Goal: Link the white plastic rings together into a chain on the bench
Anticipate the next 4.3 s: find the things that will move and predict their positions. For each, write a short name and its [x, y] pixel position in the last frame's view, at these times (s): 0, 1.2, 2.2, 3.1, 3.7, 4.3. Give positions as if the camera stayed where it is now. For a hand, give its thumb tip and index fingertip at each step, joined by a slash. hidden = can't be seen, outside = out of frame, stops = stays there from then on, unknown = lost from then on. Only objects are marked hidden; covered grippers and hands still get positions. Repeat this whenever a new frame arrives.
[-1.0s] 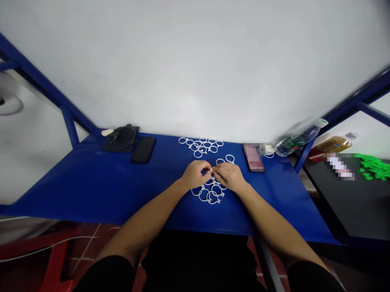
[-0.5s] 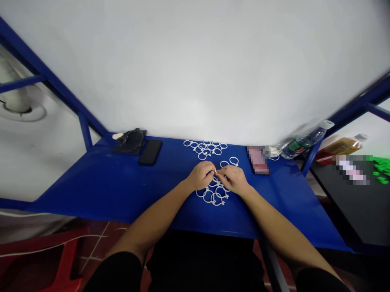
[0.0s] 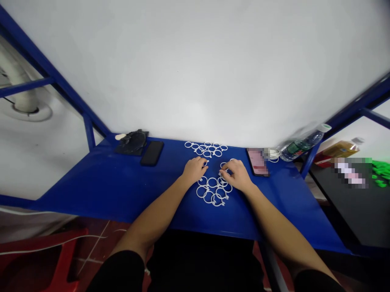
white plastic ring: hidden [222, 175] [210, 157] [202, 155] [196, 153] [196, 154]
white plastic ring: hidden hidden hidden hidden [218, 152] [234, 155]
left hand: [207, 166]/[207, 162] [222, 176]/[220, 174] [209, 161]/[209, 159] [205, 156]/[202, 164] [196, 153]/[201, 156] [197, 158]/[200, 160]
right hand: [221, 170]/[223, 171] [228, 173]/[223, 174] [223, 171]/[217, 165] [222, 166]/[218, 163] [218, 157]/[215, 153] [234, 158]/[231, 156]

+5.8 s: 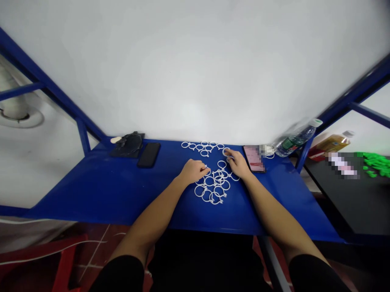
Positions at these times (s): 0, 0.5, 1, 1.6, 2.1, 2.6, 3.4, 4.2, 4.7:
white plastic ring: [205, 152] [205, 152] [205, 152] [205, 152] [204, 155] [203, 162] [204, 166] [202, 162] [201, 159]
white plastic ring: [226, 152] [220, 159] hidden hidden hidden hidden hidden hidden hidden
white plastic ring: [220, 146] [220, 146] [220, 146] [219, 153] [220, 160] stops
left hand: [210, 168]/[202, 175] [213, 168]/[211, 156] [215, 176]/[213, 166] [218, 179]/[218, 172] [208, 162]/[209, 154] [205, 164]/[207, 161] [205, 162]/[204, 159] [200, 159]/[200, 159] [204, 162]/[201, 152]
right hand: [229, 158]/[224, 150] [219, 166]/[217, 159] [218, 165]/[215, 163] [219, 156]/[217, 153] [221, 160]/[216, 160] [218, 163]/[217, 159] [219, 160]/[218, 158] [222, 158]/[219, 158] [223, 159]/[219, 159]

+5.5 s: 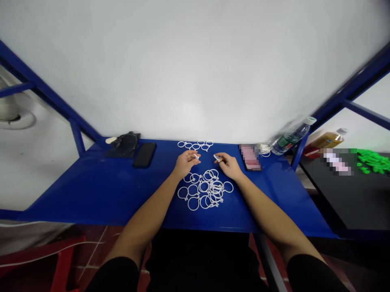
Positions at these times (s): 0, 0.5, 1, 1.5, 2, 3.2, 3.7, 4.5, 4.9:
white plastic ring: [196, 156] [195, 156] [196, 161] [200, 166] hidden hidden hidden hidden hidden
white plastic ring: [218, 158] [220, 166] hidden hidden hidden hidden hidden hidden hidden
white plastic ring: [210, 144] [210, 144] [210, 144] [206, 154] [208, 165] [221, 158] [220, 158] hidden hidden
left hand: [200, 159]/[197, 153] [196, 157]/[197, 156] [191, 159]/[196, 159] [197, 168]/[202, 166] [207, 170]/[209, 166] [194, 153]/[196, 152] [185, 155]/[191, 155] [193, 161]/[192, 160] [193, 154]/[189, 145]
right hand: [220, 162]/[214, 155] [221, 158]/[217, 156] [217, 158]/[214, 156] [212, 155]/[207, 154] [210, 168]/[210, 170] [222, 154]/[221, 153] [225, 158]/[224, 157] [220, 162]/[217, 163] [218, 162]/[216, 160]

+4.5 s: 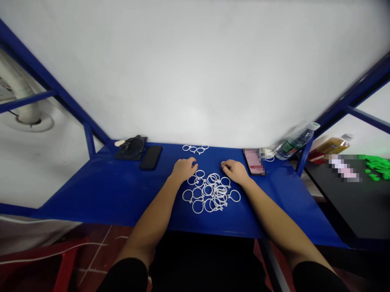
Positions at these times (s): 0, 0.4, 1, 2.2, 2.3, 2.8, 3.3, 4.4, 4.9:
white plastic ring: hidden hidden hidden [211, 166] [213, 166] [218, 161] [225, 164] [225, 162] [225, 159]
left hand: [197, 165]/[196, 163] [197, 158]/[194, 149] [196, 159]/[194, 156] [210, 173]/[214, 170] [211, 173]/[214, 170] [210, 167]/[209, 169] [204, 159]/[204, 161] [204, 160]/[204, 159] [199, 159]/[203, 157]
right hand: [223, 166]/[221, 167] [222, 166]/[219, 163] [218, 169]/[217, 167] [216, 170]/[211, 168] [216, 169]/[212, 169] [219, 164]/[218, 164] [225, 160]/[225, 159] [230, 161]/[226, 161] [229, 163]/[224, 162]

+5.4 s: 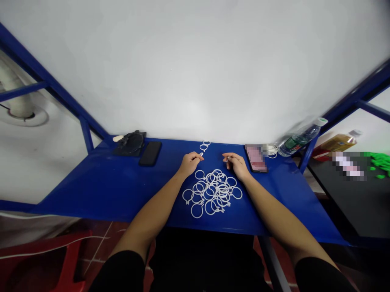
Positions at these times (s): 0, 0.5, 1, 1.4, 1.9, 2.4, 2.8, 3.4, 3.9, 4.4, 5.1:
white plastic ring: [204, 147] [204, 147] [204, 147] [204, 147] [204, 147] [204, 153] [205, 158] [218, 159] [193, 156] [199, 156] [197, 156]
white plastic ring: [207, 144] [207, 144] [207, 144] [207, 144] [207, 144] [207, 143] [206, 156] [219, 156] [236, 150] [230, 156] [226, 156]
left hand: [198, 159]/[202, 160] [196, 158]/[203, 156] [204, 165]/[193, 171] [200, 160]/[197, 164] [203, 163]/[204, 164] [208, 153]/[210, 144] [203, 159]/[206, 159] [217, 163]/[224, 159] [192, 148]/[190, 145] [197, 147]/[194, 143] [197, 150]/[196, 146]
right hand: [228, 158]/[223, 156] [228, 162]/[221, 161] [222, 164]/[219, 156] [222, 160]/[225, 166] [228, 155]/[225, 158] [225, 157]/[223, 161] [222, 159]/[221, 160] [222, 162]/[219, 154] [237, 150]/[235, 149] [233, 153]/[231, 152] [231, 158]/[228, 154]

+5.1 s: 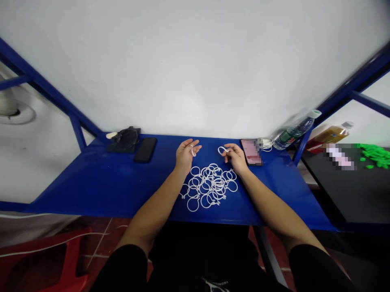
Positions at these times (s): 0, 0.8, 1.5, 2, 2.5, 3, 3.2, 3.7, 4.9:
left hand: [193, 145]/[192, 141] [191, 149]/[192, 143] [193, 152]/[199, 143] [197, 152]/[201, 150] [202, 158]/[203, 156] [205, 161]/[206, 159] [211, 167]/[213, 165] [210, 167]/[212, 170] [214, 159]/[214, 161]
right hand: [226, 152]/[224, 148] [217, 159]/[213, 159] [218, 159]/[215, 159] [218, 159]/[215, 159] [218, 160]/[215, 160] [217, 163]/[216, 163] [219, 166]/[211, 165] [219, 165]/[211, 164] [216, 159]/[214, 159]

